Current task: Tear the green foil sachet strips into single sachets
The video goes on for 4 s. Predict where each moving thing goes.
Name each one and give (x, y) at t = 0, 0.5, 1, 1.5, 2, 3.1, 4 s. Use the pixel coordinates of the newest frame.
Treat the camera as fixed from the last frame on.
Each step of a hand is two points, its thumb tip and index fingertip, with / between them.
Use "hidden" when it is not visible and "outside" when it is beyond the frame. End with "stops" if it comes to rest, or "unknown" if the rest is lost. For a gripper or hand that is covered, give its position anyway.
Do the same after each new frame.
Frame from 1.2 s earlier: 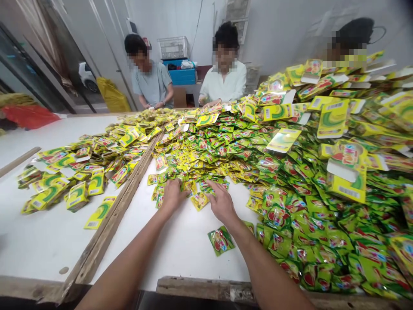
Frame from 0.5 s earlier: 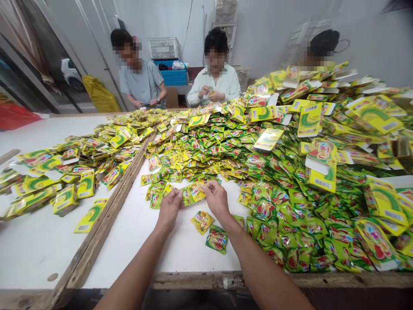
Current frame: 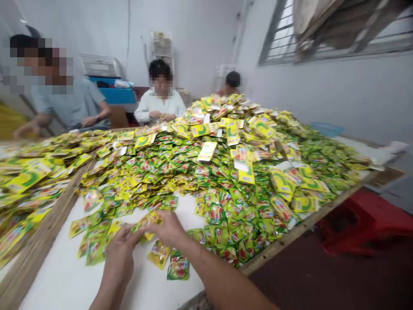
yellow-green foil sachet bunch: (147, 224) (257, 173) (176, 208) (147, 209) (153, 214) hidden hidden
small yellow carton: (245, 171) (247, 170) (167, 219) (129, 256) (125, 246) (124, 271) (113, 278)
small yellow carton: (242, 156) (244, 156) (153, 196) (101, 239) stops
left hand: (147, 227)/(137, 224) (155, 231)/(152, 229) (147, 234)/(150, 232) (124, 262)/(130, 249) (139, 255)/(124, 236) (123, 258)/(130, 247) (120, 253)/(128, 245)
right hand: (142, 227)/(147, 226) (245, 167)/(244, 167) (166, 211)/(168, 206) (143, 209)/(148, 211) (146, 218)/(150, 215) unknown

